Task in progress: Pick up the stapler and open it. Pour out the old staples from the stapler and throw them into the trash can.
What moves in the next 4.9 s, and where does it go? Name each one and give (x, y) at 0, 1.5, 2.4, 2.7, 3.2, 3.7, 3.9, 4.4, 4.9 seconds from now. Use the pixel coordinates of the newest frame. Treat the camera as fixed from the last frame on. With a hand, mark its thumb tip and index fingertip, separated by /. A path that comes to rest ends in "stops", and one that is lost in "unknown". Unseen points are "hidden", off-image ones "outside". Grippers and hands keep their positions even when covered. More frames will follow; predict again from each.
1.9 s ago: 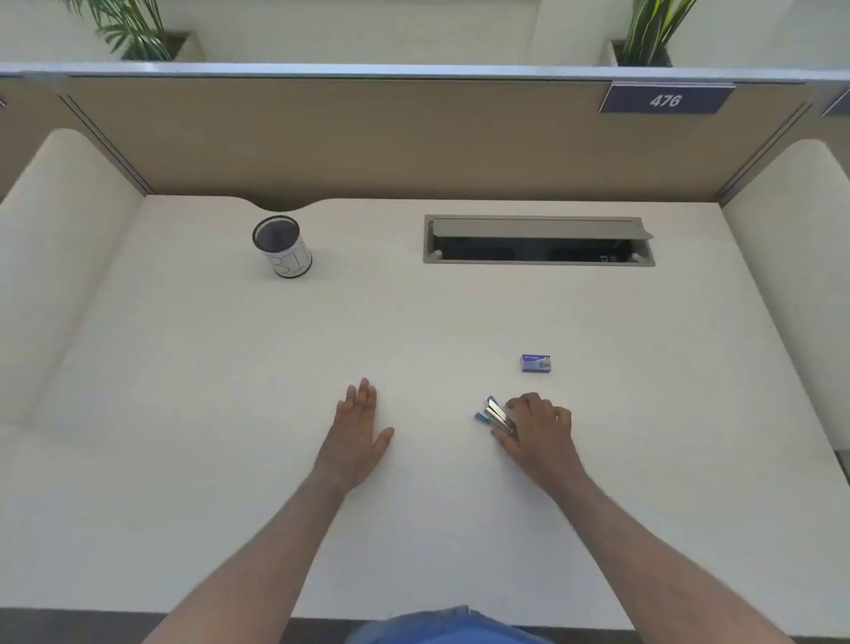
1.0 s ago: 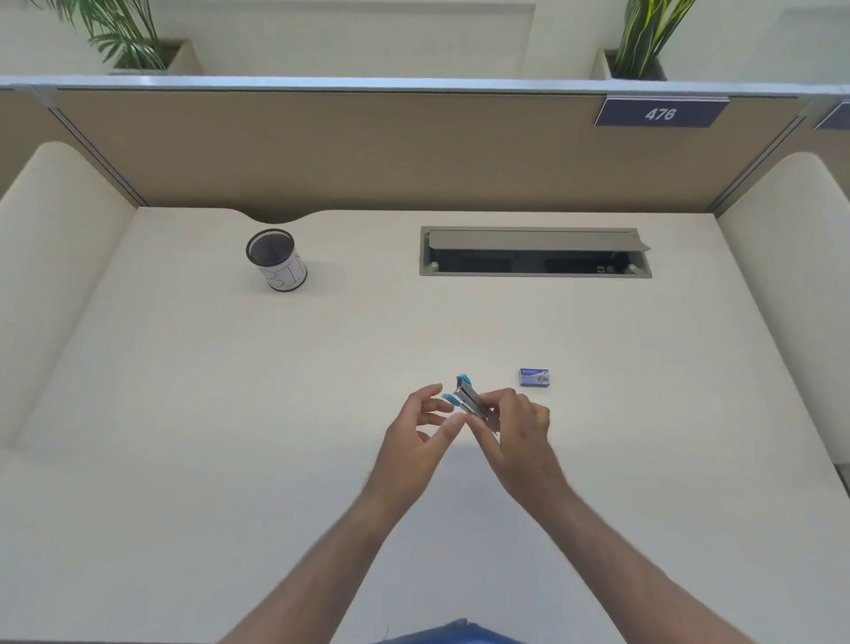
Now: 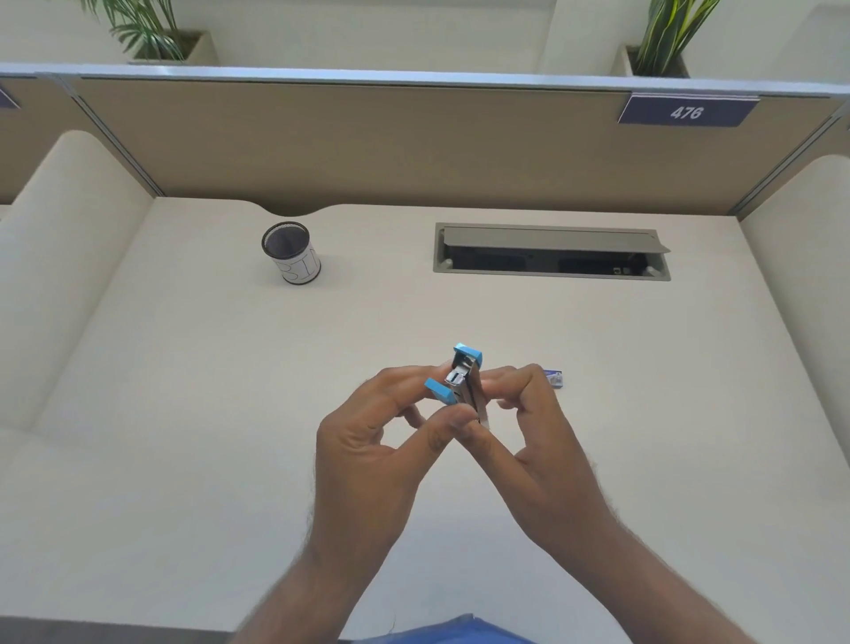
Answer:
blue and silver stapler: (462, 385) (456, 393) (452, 397) (452, 398) (457, 388) (494, 389) (489, 393) (449, 399) (447, 404)
left hand: (458, 405)/(458, 369) (447, 396)/(450, 386) (445, 402)/(447, 395) (452, 399)/(449, 393) (438, 395)/(439, 375) (426, 394)/(431, 378) (430, 395)/(433, 380) (453, 401)/(450, 390) (457, 409)/(453, 397)
right hand: (469, 412)/(469, 390) (460, 416)/(459, 394) (463, 412)/(458, 401) (464, 410)/(460, 398) (473, 398)/(477, 382) (527, 394)/(531, 376) (534, 397)/(533, 385) (460, 390)/(480, 407) (456, 395)/(487, 407)

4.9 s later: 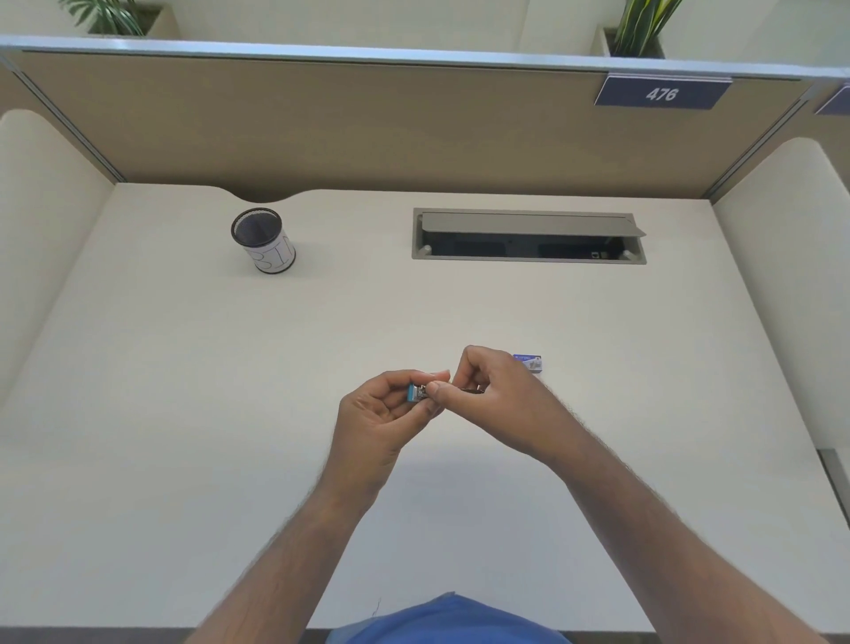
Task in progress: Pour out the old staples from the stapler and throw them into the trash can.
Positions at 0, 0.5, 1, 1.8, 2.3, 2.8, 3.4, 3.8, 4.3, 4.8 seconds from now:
blue and silver stapler: (424, 392) (437, 397) (444, 387) (452, 391) (442, 421) (408, 458) (405, 454) (406, 454) (409, 406) (413, 405)
left hand: (434, 397)/(429, 385) (434, 405)/(430, 390) (428, 392)/(425, 374) (421, 396)/(414, 378) (423, 395)/(424, 371) (425, 390)/(428, 401) (426, 385)/(433, 358) (430, 391)/(440, 360) (395, 359)/(398, 333) (371, 361)/(380, 344)
right hand: (432, 383)/(464, 394) (455, 391)/(456, 390) (467, 376)/(453, 385) (463, 371)/(467, 384) (440, 358)/(414, 379) (424, 376)/(398, 380) (433, 378)/(403, 383) (444, 373)/(406, 381) (455, 351)/(416, 368) (437, 318)/(413, 350)

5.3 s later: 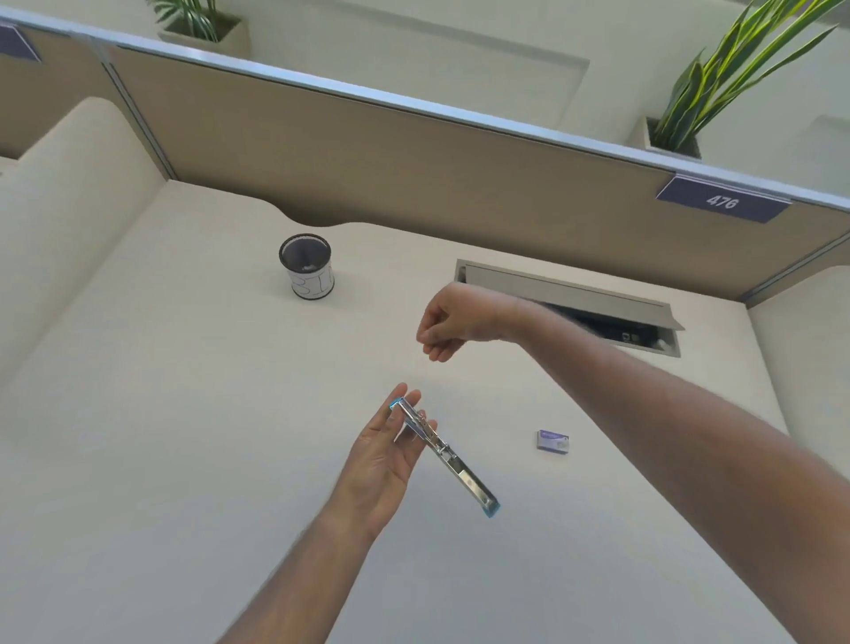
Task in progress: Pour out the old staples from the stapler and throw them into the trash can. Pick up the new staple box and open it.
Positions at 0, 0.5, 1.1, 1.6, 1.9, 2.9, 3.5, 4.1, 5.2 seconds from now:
blue and silver stapler: (446, 455) (432, 431) (426, 422) (420, 410) (423, 409) (420, 415) (431, 431) (471, 475) (465, 495)
left hand: (403, 407)/(412, 387) (394, 391)/(401, 375) (393, 387)/(401, 372) (387, 379)/(394, 364) (388, 379)/(395, 362) (380, 380)/(387, 366) (411, 419)/(414, 401) (451, 462)/(455, 443) (443, 495)/(444, 487)
right hand: (427, 337)/(428, 342) (346, 246)/(344, 248) (312, 244)/(307, 252) (316, 243)/(303, 244) (321, 240)/(305, 239) (350, 275)/(352, 276) (438, 442)/(431, 424) (486, 476)/(497, 478) (480, 507)/(485, 505)

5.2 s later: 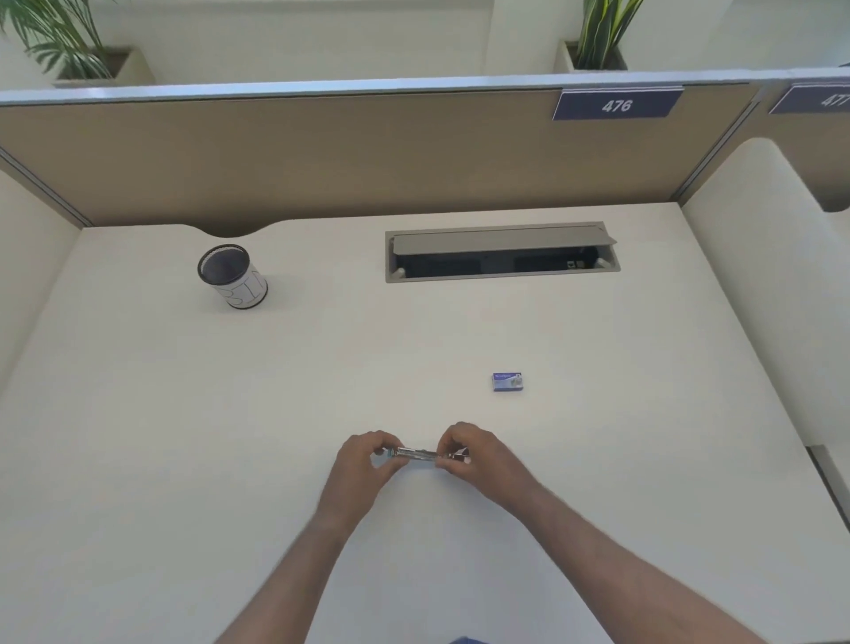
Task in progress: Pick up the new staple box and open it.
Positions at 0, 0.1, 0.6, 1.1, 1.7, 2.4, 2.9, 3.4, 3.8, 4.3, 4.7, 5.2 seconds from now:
blue and silver stapler: (422, 454) (424, 452) (425, 446) (443, 446) stops
small blue staple box: (507, 381) (507, 381) (507, 381) (507, 381) (502, 382) (453, 397) (438, 395) stops
left hand: (405, 460)/(402, 452) (406, 458)/(403, 450) (406, 454)/(400, 445) (403, 460)/(399, 439) (414, 419)/(406, 407) (449, 410)/(439, 382) (433, 412)/(422, 386) (439, 417)/(427, 391) (428, 413)/(420, 384) (425, 411)/(419, 383) (408, 402)/(414, 383) (398, 398)/(411, 396)
right hand: (441, 462)/(444, 459) (441, 460)/(443, 458) (438, 449)/(439, 446) (480, 405)/(482, 400) (509, 394)/(509, 379) (463, 406)/(454, 383) (455, 406)/(451, 378) (453, 405)/(449, 379) (452, 402)/(446, 381) (459, 402)/(454, 380) (455, 407)/(454, 385) (453, 409)/(454, 388)

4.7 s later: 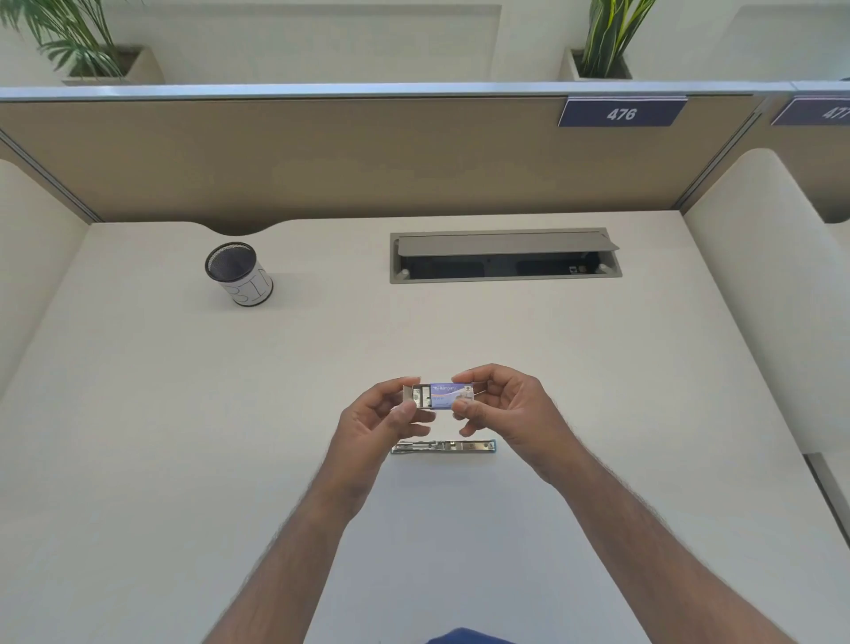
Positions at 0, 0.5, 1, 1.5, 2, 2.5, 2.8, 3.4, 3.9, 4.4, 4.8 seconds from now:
small blue staple box: (446, 396) (446, 395) (448, 400) (448, 405) (445, 407) (447, 407) (446, 409) (445, 416) (443, 412) (447, 404) (448, 398)
left hand: (411, 399)/(418, 381) (402, 396)/(414, 394) (423, 403)/(427, 404) (414, 399)/(413, 411) (399, 402)/(399, 409) (416, 410)/(412, 414) (415, 412)/(411, 421) (418, 419)/(414, 428) (401, 414)/(398, 414) (391, 393)/(402, 379) (397, 401)/(401, 392)
right hand: (458, 406)/(457, 384) (455, 408)/(457, 387) (457, 411)/(456, 390) (458, 413)/(454, 394) (456, 415)/(453, 397) (456, 414)/(453, 397) (456, 416)/(452, 397) (455, 420)/(450, 401) (455, 416)/(451, 397) (461, 411)/(458, 394) (461, 406)/(458, 389)

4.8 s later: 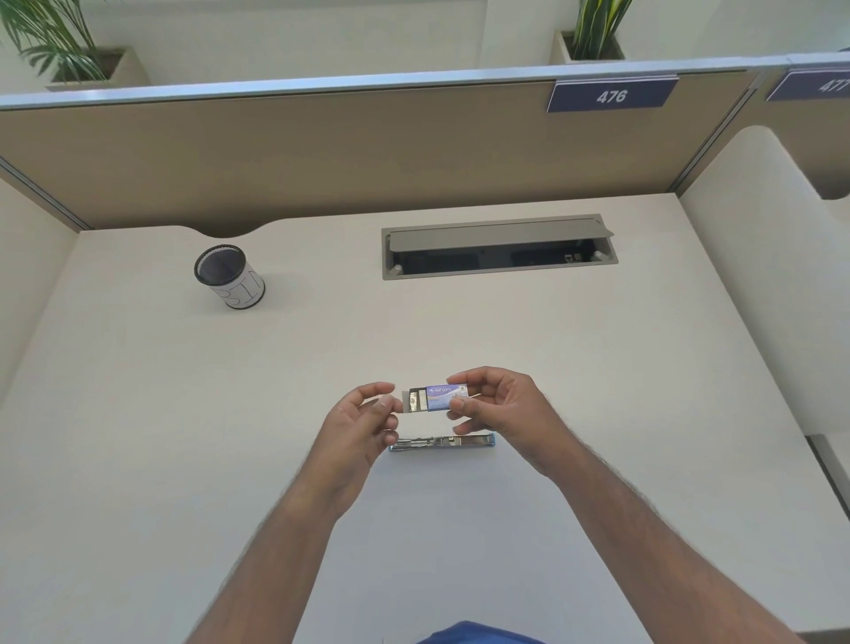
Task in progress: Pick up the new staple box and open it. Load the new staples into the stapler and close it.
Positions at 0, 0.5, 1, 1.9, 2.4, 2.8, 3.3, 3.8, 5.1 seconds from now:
small blue staple box: (440, 397) (440, 395) (438, 403) (517, 387) (513, 379) stops
short strip of new staples: hidden hidden hidden hidden hidden (396, 404) (413, 409) (429, 413) (452, 415)
left hand: (391, 401)/(395, 391) (408, 397)/(412, 405) (417, 398)/(415, 414) (389, 427)/(407, 421) (397, 389)/(404, 392) (427, 388)/(419, 398) (417, 397)/(427, 373) (417, 428)/(409, 403) (396, 462)/(397, 454)
right hand: (455, 403)/(452, 386) (454, 402)/(450, 383) (442, 416)/(443, 395) (513, 401)/(519, 383) (492, 390)/(500, 379) (430, 403)/(407, 429) (418, 397)/(403, 409) (435, 412)/(433, 416) (459, 417)/(455, 422)

